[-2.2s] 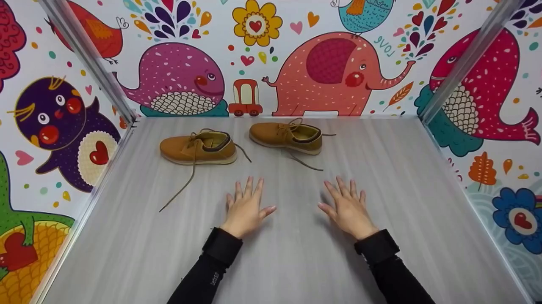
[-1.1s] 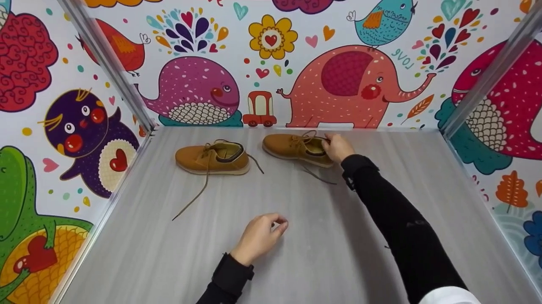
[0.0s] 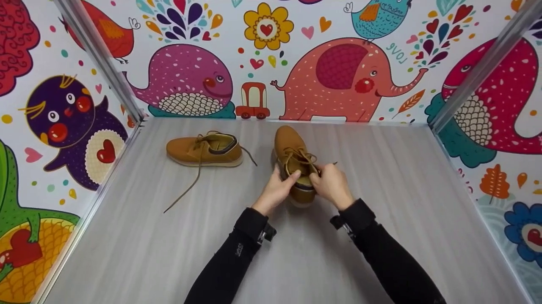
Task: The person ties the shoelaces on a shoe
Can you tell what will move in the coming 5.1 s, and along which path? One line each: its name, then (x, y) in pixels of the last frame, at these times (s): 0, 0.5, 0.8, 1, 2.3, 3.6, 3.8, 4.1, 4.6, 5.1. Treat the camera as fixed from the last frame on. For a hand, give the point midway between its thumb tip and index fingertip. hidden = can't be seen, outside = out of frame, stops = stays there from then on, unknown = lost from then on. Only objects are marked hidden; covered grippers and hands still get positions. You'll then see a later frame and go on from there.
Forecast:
tan lace-up shoe: (294, 163) (299, 204) (298, 229) stops
left hand: (288, 169) (289, 203) (287, 227) (286, 225) (267, 216) (233, 213) (235, 214) (237, 204) (269, 166) (323, 167)
right hand: (313, 173) (319, 220) (315, 241) (312, 239) (325, 228) (349, 231) (349, 231) (351, 233) (351, 239) (354, 240)

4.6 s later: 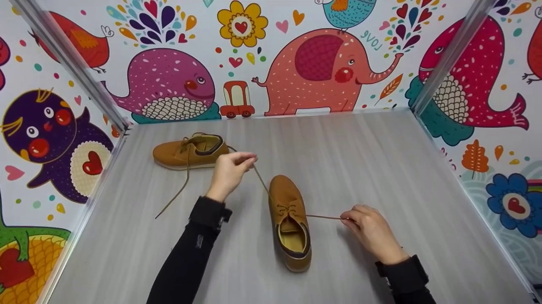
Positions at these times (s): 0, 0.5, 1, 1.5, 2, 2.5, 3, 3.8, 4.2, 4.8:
left hand: (256, 161) (308, 157) (305, 173) (272, 181) (271, 196) (277, 198) (277, 201) (268, 217) (274, 215) (278, 212)
right hand: (341, 225) (345, 226) (349, 227) (349, 212) (286, 169) (306, 197) (312, 204) (357, 200) (333, 210) (291, 200)

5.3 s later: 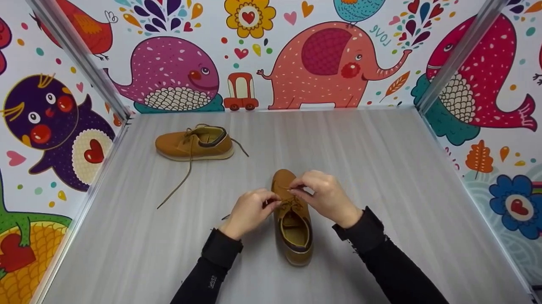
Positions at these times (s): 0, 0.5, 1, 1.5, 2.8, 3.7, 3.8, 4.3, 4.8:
left hand: (280, 206) (282, 206) (281, 207) (281, 209) (275, 210) (274, 212) (272, 212) (257, 212) (255, 210)
right hand: (290, 194) (288, 193) (292, 204) (303, 209) (346, 204) (318, 212) (323, 212) (342, 214) (342, 214)

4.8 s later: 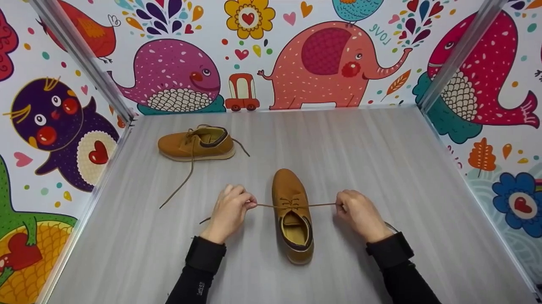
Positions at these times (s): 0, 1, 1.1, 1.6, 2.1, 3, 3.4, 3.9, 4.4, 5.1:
left hand: (256, 209) (276, 186) (272, 192) (268, 194) (279, 169) (278, 200) (279, 201) (279, 202) (277, 203) (271, 203)
right hand: (342, 212) (340, 219) (337, 219) (336, 215) (335, 210) (335, 187) (294, 163) (262, 179) (276, 210) (284, 205)

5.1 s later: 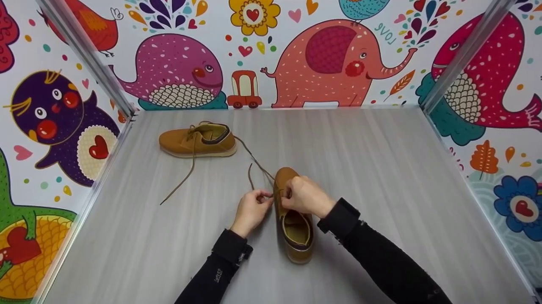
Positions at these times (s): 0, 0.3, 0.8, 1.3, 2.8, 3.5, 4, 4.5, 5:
left hand: (272, 202) (273, 208) (271, 221) (263, 232) (251, 205) (263, 211) (281, 221) (276, 211) (283, 218)

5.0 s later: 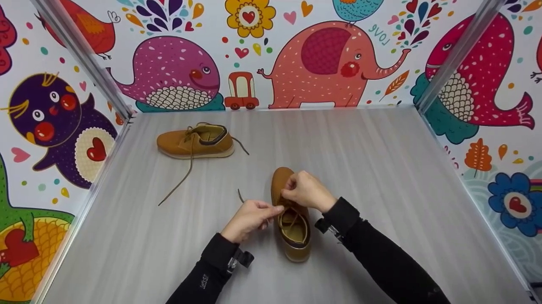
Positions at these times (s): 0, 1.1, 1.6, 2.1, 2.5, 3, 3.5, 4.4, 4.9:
left hand: (280, 217) (277, 207) (280, 205) (284, 211) (282, 201) (285, 198) (281, 197) (285, 202) (285, 203)
right hand: (285, 198) (285, 198) (286, 196) (287, 194) (287, 196) (285, 202) (293, 210) (296, 203) (288, 203)

